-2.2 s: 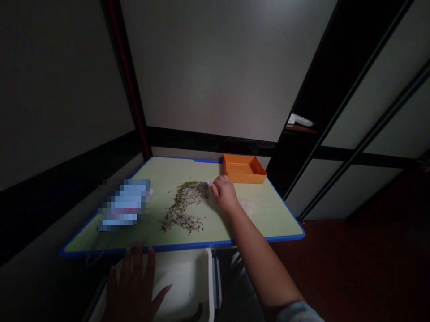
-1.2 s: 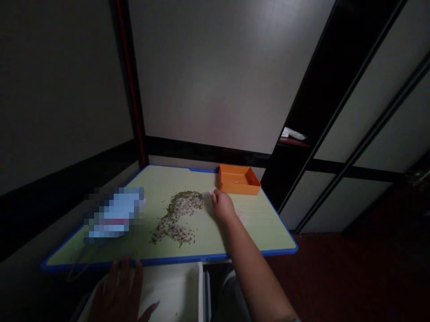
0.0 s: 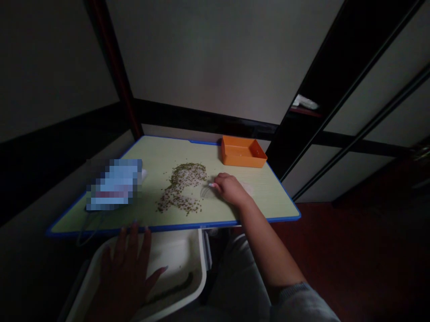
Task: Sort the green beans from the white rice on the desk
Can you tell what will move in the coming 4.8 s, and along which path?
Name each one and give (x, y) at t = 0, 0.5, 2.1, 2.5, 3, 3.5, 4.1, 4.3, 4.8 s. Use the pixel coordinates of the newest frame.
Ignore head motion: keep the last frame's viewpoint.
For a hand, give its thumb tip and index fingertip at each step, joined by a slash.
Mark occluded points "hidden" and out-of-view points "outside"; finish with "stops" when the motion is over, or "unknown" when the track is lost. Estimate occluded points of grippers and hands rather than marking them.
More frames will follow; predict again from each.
small clear plastic scoop: (205, 191) (205, 193) (204, 200) (204, 202) (205, 205) (207, 206) (200, 215) (203, 208) (196, 214)
right hand: (211, 185)/(214, 189) (209, 190)/(214, 195) (208, 195)/(211, 199) (208, 199)/(213, 203) (210, 200)/(218, 206) (212, 201)/(222, 209) (206, 211)/(215, 219) (208, 206)/(215, 214) (205, 208)/(213, 216)

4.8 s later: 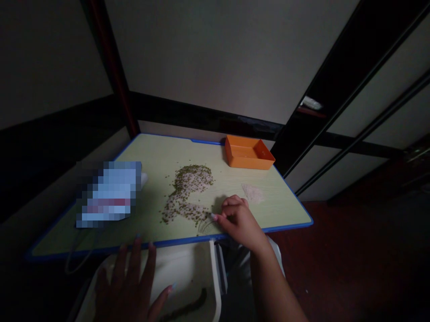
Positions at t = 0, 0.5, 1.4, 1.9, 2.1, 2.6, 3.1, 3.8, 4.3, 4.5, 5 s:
small clear plastic scoop: (205, 223) (215, 214) (213, 217) (205, 221) (208, 215) (209, 211) (205, 212) (206, 210) (206, 209) (207, 211) (209, 212)
right hand: (215, 215)/(225, 225) (220, 209)/(229, 220) (219, 210)/(227, 222) (212, 215)/(223, 225) (214, 212)/(224, 222) (214, 206)/(221, 216) stops

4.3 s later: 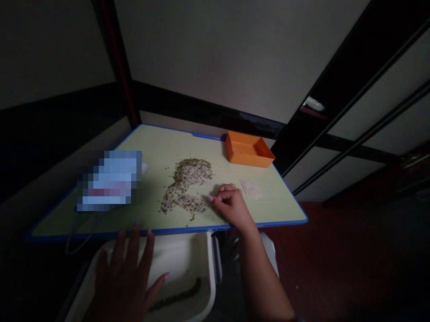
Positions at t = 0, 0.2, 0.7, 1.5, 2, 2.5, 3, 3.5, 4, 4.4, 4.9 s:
small clear plastic scoop: (204, 202) (205, 204) (206, 205) (203, 207) (205, 208) (193, 211) (185, 215) (177, 209) (180, 210) (219, 201) (208, 204)
right hand: (207, 198)/(217, 209) (207, 199)/(218, 210) (210, 200)/(219, 210) (208, 202)/(216, 210) (208, 203)/(217, 211) (198, 206)/(208, 213) (190, 210)/(203, 216) (184, 202)/(196, 211) (188, 205)/(201, 214) (228, 198)/(232, 210) (215, 199)/(218, 208)

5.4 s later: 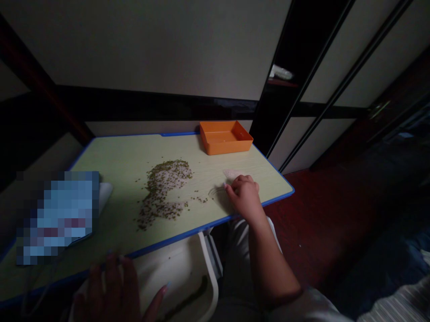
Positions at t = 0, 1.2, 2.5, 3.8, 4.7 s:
small clear plastic scoop: (217, 191) (231, 188) (211, 204) (188, 220) (179, 213)
right hand: (225, 186)/(228, 195) (240, 182)/(241, 191) (220, 198)/(224, 208) (195, 213)/(205, 221) (185, 207)/(196, 214)

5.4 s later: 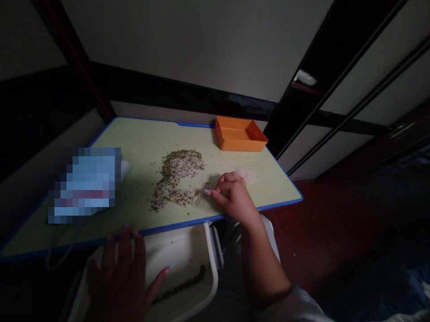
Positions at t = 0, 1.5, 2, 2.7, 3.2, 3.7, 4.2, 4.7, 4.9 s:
small clear plastic scoop: (199, 197) (187, 199) (190, 201) (181, 199) (173, 211) (200, 192) (228, 187) (217, 190) (217, 190)
right hand: (205, 193)/(214, 200) (195, 194)/(203, 202) (196, 196)/(204, 204) (187, 194)/(195, 201) (177, 201)/(186, 205) (208, 185)/(213, 195) (235, 183)/(237, 193) (225, 186)/(228, 196) (224, 187)/(228, 197)

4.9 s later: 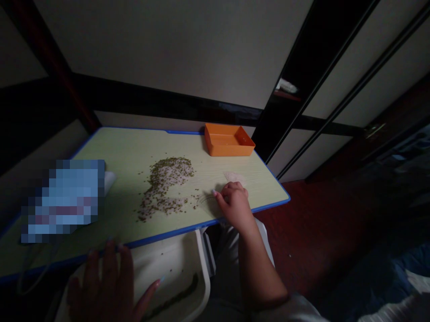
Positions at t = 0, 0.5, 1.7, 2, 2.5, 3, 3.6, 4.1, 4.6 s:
small clear plastic scoop: (207, 197) (205, 198) (188, 215) (179, 213) (183, 213) (202, 206) (194, 208) (201, 203) (195, 206)
right hand: (215, 193)/(218, 203) (213, 195)/(217, 205) (196, 209)/(205, 218) (187, 209)/(195, 217) (193, 207)/(201, 216) (210, 200)/(215, 211) (202, 203)/(208, 213) (209, 197)/(213, 208) (203, 199)/(209, 207)

